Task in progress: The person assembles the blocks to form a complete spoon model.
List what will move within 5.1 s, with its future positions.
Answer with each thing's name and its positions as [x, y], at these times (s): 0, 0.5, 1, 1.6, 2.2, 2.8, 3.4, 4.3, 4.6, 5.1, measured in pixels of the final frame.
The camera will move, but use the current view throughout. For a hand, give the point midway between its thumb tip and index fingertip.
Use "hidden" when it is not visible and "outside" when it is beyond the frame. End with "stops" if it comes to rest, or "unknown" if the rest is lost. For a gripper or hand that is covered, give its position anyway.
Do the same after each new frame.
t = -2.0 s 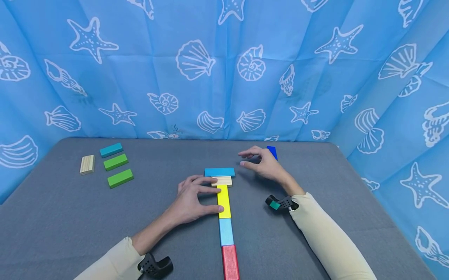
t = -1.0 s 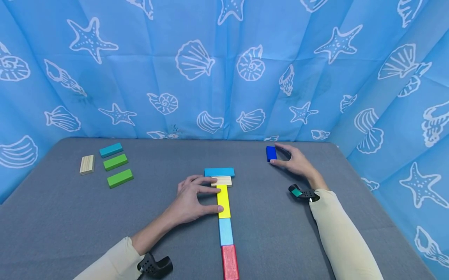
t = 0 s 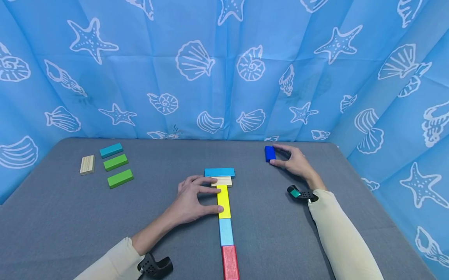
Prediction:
dark blue block: [270, 154] [259, 151] [240, 157] [233, 160] stops
right hand: [276, 153] [265, 152] [245, 157] [238, 159] [238, 158] [238, 159] [238, 158] [236, 167] stops

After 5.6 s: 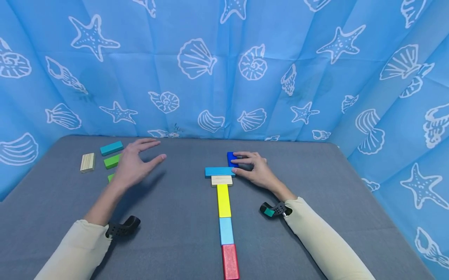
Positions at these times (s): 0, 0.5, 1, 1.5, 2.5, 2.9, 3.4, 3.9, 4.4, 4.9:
natural wood block: [88, 162] [88, 162] [88, 162] [86, 162] [87, 160] [92, 146] [124, 140] [164, 146] [197, 154] [205, 158]
left hand: [167, 149] [112, 143] [96, 156] [94, 158] [94, 158] [100, 146] [132, 140] [173, 148] [205, 155] [213, 158]

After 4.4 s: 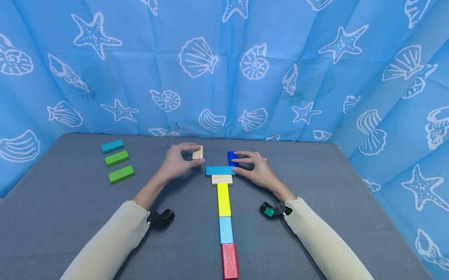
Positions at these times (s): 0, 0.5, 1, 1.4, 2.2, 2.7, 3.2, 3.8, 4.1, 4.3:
natural wood block: [198, 153] [205, 157] stops
left hand: [206, 154] [213, 157] [214, 159] [212, 159] [206, 156] [175, 156] [143, 161] [127, 174] stops

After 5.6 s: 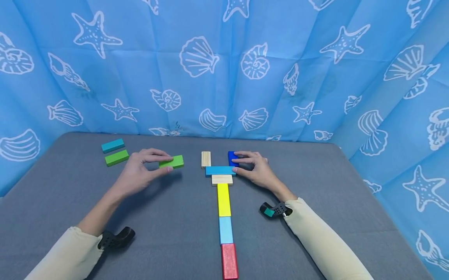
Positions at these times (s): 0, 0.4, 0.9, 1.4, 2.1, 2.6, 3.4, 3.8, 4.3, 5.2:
green block: [172, 162] [199, 156] [216, 156] [221, 160] [222, 160] [223, 159] [221, 161] stops
left hand: [177, 164] [203, 158] [221, 156] [226, 159] [226, 159] [225, 158] [225, 160] [225, 162] [224, 159] [192, 151]

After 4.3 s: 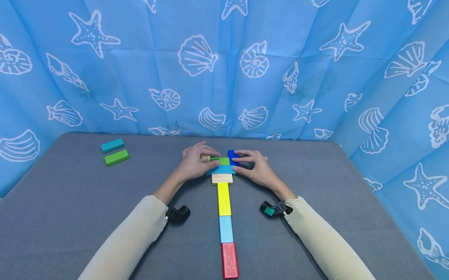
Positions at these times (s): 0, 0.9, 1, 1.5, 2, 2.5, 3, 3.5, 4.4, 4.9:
green block: [117, 157] [117, 157] [117, 157] [117, 157] [117, 157] [117, 157] [118, 156] [119, 156] [133, 145] [149, 141]
left hand: [224, 159] [191, 150] [187, 148] [169, 142] [143, 140] [126, 150] [123, 154] [126, 155] [139, 144] [156, 141]

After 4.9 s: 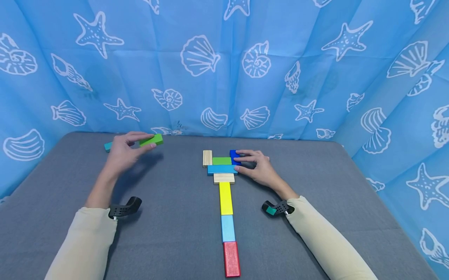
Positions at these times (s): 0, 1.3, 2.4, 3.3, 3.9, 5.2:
green block: [152, 141] [213, 147] [222, 153] stops
left hand: [158, 140] [219, 148] [229, 151] [228, 153] [224, 150] [174, 140]

